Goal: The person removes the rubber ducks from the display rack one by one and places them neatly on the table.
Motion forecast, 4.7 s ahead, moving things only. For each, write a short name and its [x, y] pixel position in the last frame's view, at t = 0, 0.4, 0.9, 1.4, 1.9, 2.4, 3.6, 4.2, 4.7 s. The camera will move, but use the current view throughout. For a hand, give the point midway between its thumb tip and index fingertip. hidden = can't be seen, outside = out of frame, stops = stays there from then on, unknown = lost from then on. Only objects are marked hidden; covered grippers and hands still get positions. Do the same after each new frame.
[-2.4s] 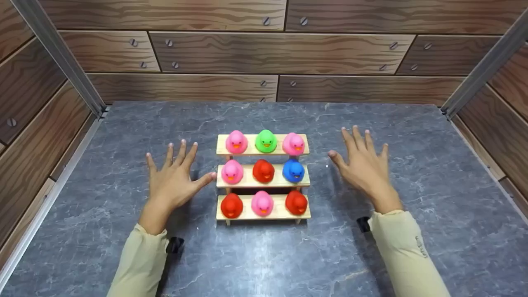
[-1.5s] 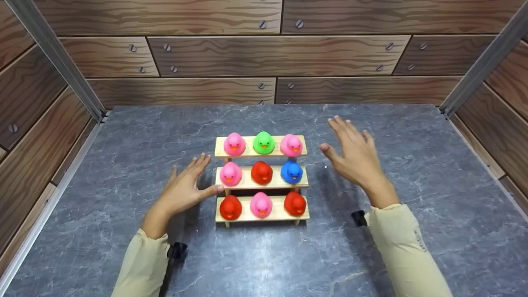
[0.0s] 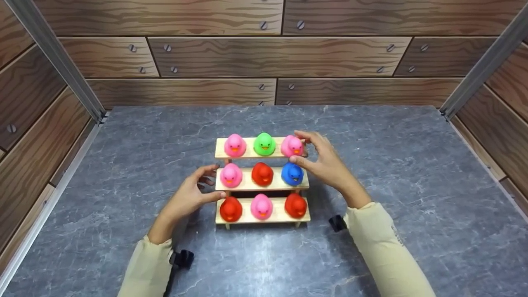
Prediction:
pink rubber duck: [292, 147] [292, 147] [297, 145] [307, 143] [314, 144] [319, 149] [323, 160] [321, 166] [321, 168]
right hand: [300, 151] [300, 151] [306, 150] [315, 147] [322, 149] [327, 154] [332, 163] [331, 169] [331, 171]

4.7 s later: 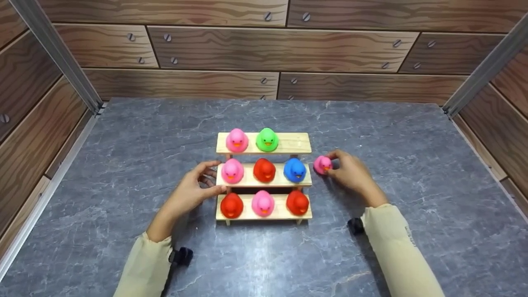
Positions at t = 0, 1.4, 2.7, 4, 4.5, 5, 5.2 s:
right hand: [333, 168] [334, 167] [330, 142] [296, 144] [287, 145] [281, 145] [279, 144]

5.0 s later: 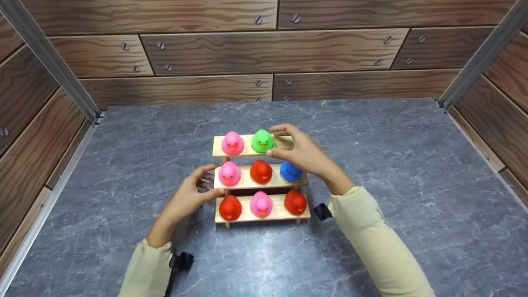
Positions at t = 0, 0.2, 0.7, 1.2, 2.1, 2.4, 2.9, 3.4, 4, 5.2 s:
green rubber duck: [262, 141] [262, 141] [262, 141] [262, 141] [277, 138] [283, 137] [302, 136] [319, 135] [329, 140] [333, 150]
right hand: [276, 146] [274, 145] [270, 145] [270, 144] [285, 142] [292, 141] [312, 140] [328, 140] [337, 145] [342, 155]

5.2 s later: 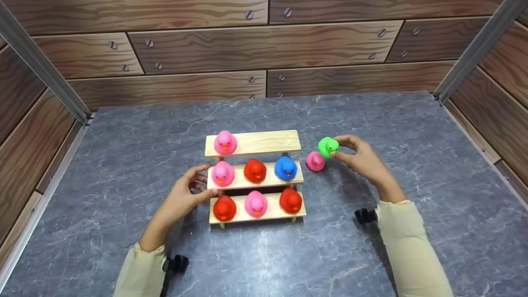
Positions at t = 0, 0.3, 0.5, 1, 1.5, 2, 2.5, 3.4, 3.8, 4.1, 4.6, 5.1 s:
green rubber duck: [328, 147] [330, 149] [331, 150] [333, 154] [335, 159] stops
right hand: [337, 151] [339, 153] [340, 154] [342, 158] [344, 161] [344, 163] [344, 164] [344, 163] [345, 158] [343, 151] [335, 145] [324, 145]

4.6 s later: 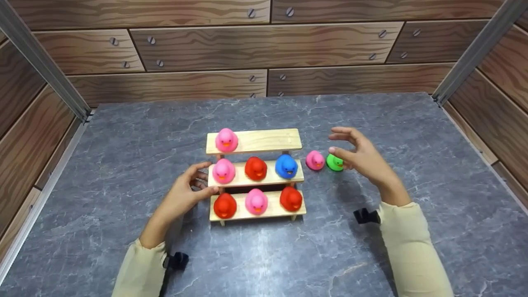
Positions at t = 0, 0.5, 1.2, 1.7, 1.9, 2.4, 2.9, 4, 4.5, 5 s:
right hand: [335, 144] [325, 143] [303, 145] [279, 144] [269, 142] [256, 142] [244, 142] [234, 142] stops

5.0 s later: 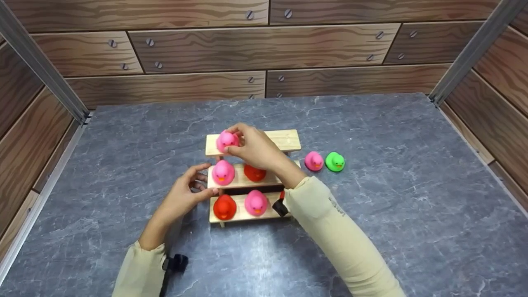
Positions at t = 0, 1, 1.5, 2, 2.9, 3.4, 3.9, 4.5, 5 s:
pink rubber duck: [228, 143] [257, 137] [289, 135] [308, 138] [340, 146] [353, 150] [359, 154] [360, 159] [357, 161]
right hand: [235, 146] [264, 142] [297, 141] [314, 144] [345, 151] [359, 154] [366, 158] [366, 162] [363, 164]

